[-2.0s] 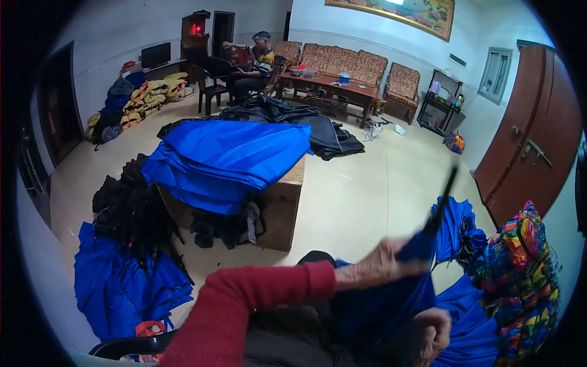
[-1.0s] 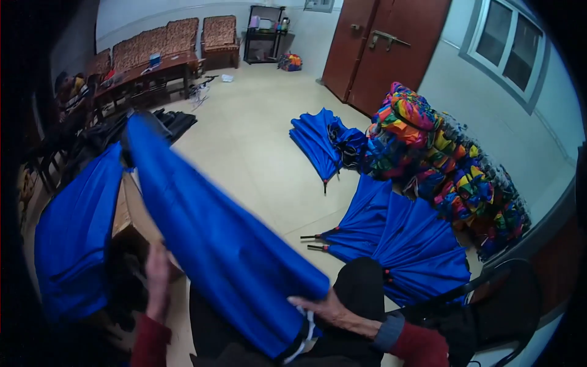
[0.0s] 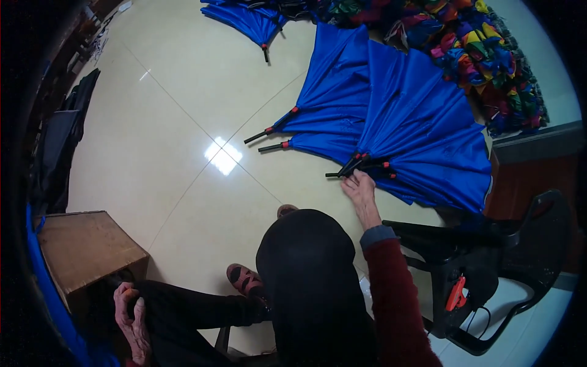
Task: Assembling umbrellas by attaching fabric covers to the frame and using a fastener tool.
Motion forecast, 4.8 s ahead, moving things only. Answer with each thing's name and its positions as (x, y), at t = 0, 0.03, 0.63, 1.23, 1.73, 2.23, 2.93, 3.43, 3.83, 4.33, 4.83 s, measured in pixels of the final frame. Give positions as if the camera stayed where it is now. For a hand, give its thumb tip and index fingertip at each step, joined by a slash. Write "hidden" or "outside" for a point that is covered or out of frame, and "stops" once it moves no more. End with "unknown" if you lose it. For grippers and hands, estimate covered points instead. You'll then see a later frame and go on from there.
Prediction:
blue and black double-layer umbrella: (404, 106) (404, 106) (404, 106) (404, 106) (427, 99) (95, 156) hidden hidden hidden hidden hidden
left hand: (140, 303)/(136, 298) (140, 303)/(136, 298) (141, 309)/(137, 304) (140, 304)/(135, 298) (144, 305)/(136, 298) (208, 348)/(227, 328) unknown
right hand: (356, 172)/(353, 174) (358, 171)/(354, 172) (367, 142)/(359, 145) (367, 142)/(360, 149) (417, 155)/(416, 174) outside unknown

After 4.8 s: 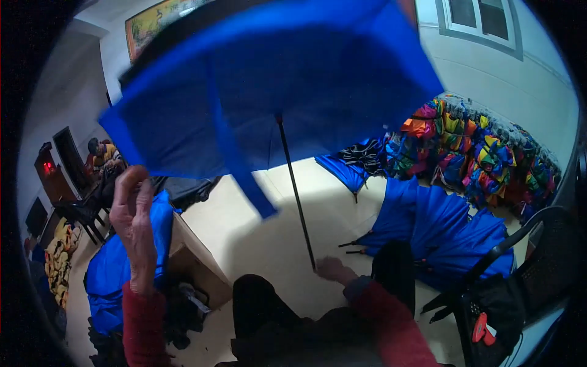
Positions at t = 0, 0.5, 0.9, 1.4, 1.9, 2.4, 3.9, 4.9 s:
blue and black double-layer umbrella: (275, 101) (301, 151) (311, 154) (273, 154) (281, 154) (291, 161) hidden (310, 167)
red tagging gun: (482, 328) (482, 328) (481, 330) (479, 320) (476, 309) (472, 297) (310, 245) (335, 280)
left hand: (149, 184)/(146, 168) (208, 185)/(201, 168) (236, 182)/(235, 171) (189, 178)/(187, 176) (202, 150)/(203, 152) (207, 153)/(208, 159) unknown
right hand: (314, 265)/(319, 264) (382, 259)/(384, 253) (488, 319)/(495, 311) (484, 337)/(490, 325) (483, 344)/(489, 330) (457, 308)/(463, 300) (303, 259)/(302, 245) (322, 301)/(322, 289)

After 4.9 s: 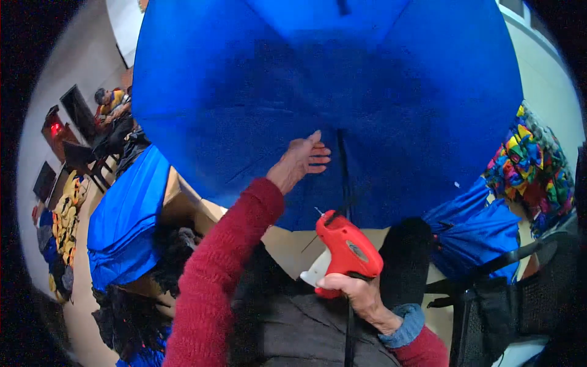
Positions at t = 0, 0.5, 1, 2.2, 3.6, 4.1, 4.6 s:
blue and black double-layer umbrella: (330, 110) (325, 103) (321, 96) (284, 88) (328, 138) (324, 159) (335, 180)
red tagging gun: (344, 252) (338, 261) (333, 257) (319, 187) hidden hidden hidden
left hand: (317, 132)/(322, 147) (315, 102)/(325, 107) (309, 92)/(317, 98) (260, 152)/(271, 157) (197, 164)/(200, 158) (190, 221)/(193, 216) (223, 269)/(228, 261)
right hand: (324, 279)/(327, 262) (319, 288)/(324, 261) (316, 284)/(318, 255) (317, 204)/(323, 193) (354, 207)/(356, 197) (352, 219)/(351, 208) (383, 220)/(377, 206)

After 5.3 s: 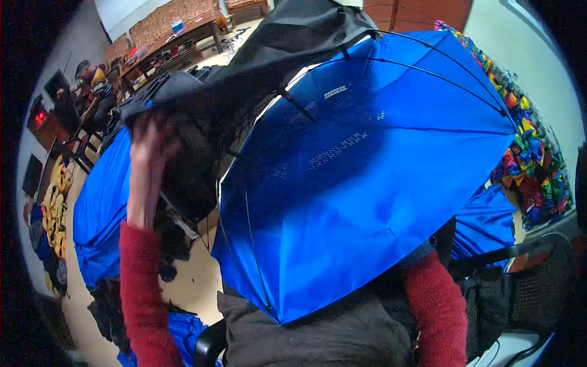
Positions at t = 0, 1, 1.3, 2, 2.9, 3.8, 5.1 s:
blue and black double-layer umbrella: (339, 151) (342, 156) (344, 170) (342, 175) (320, 177) (328, 180) (329, 182)
red tagging gun: hidden hidden hidden hidden (318, 165) (303, 181) (301, 176)
left hand: (162, 136)/(168, 128) (266, 161)/(275, 165) (270, 170)/(275, 165) (273, 169)/(277, 164) (276, 174)/(282, 175) (275, 182)/(274, 170) (267, 175)/(271, 165)
right hand: (391, 202)/(373, 189) (394, 212)/(390, 200) (396, 222)/(395, 212) (446, 218)/(450, 202) (305, 169)/(307, 168) (296, 176)/(290, 180) (293, 172)/(289, 177)

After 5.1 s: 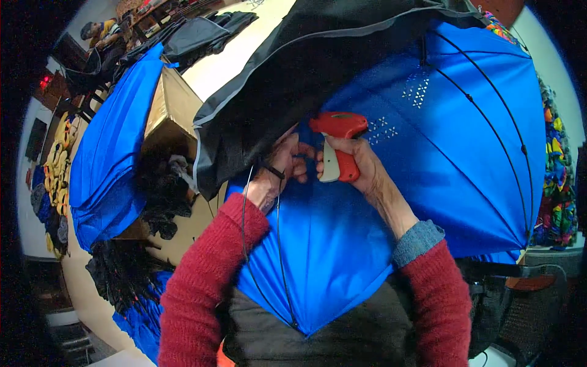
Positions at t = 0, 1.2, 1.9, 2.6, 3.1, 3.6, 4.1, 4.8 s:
blue and black double-layer umbrella: (367, 151) (363, 152) (371, 118) (368, 124) (366, 128) (366, 126) (368, 128) (370, 127)
red tagging gun: (338, 140) (336, 129) (359, 212) (343, 222) (337, 224) stops
left hand: (295, 132)/(299, 121) (303, 131)/(307, 139) (298, 202)/(310, 211) (302, 199)/(309, 210) (301, 202)/(302, 220) (301, 202)/(301, 221) stops
right hand: (330, 133)/(321, 139) (319, 131)/(320, 133) (343, 220)/(337, 213) (328, 226)/(326, 221) (334, 224)/(319, 226) (332, 223)/(317, 224) stops

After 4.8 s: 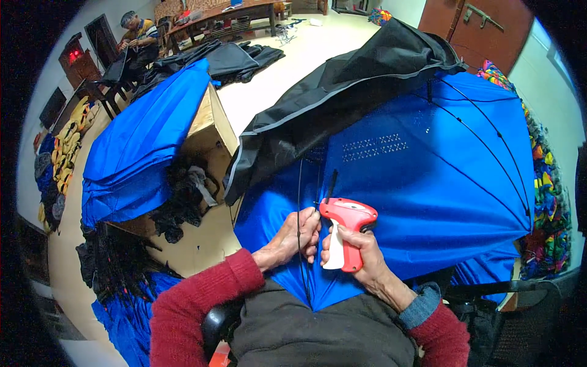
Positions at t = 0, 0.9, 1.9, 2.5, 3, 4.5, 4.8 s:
blue and black double-layer umbrella: (378, 156) (393, 149) (414, 141) (402, 154) (397, 155) (396, 180) (394, 179)
red tagging gun: (347, 228) (550, 222) (369, 288) (375, 264) (372, 221) (361, 157) (354, 158)
left hand: (319, 213)/(317, 229) (280, 126)/(280, 135) (318, 167)/(331, 183) (306, 207)/(323, 220) (319, 130)/(334, 138) (336, 159)/(340, 158) (337, 150)/(335, 147)
right hand: (342, 227)/(331, 229) (540, 244)/(512, 219) (364, 333)/(343, 296) (369, 310)/(347, 278) (362, 222)/(357, 223) (352, 155)/(349, 153) (343, 158)/(342, 156)

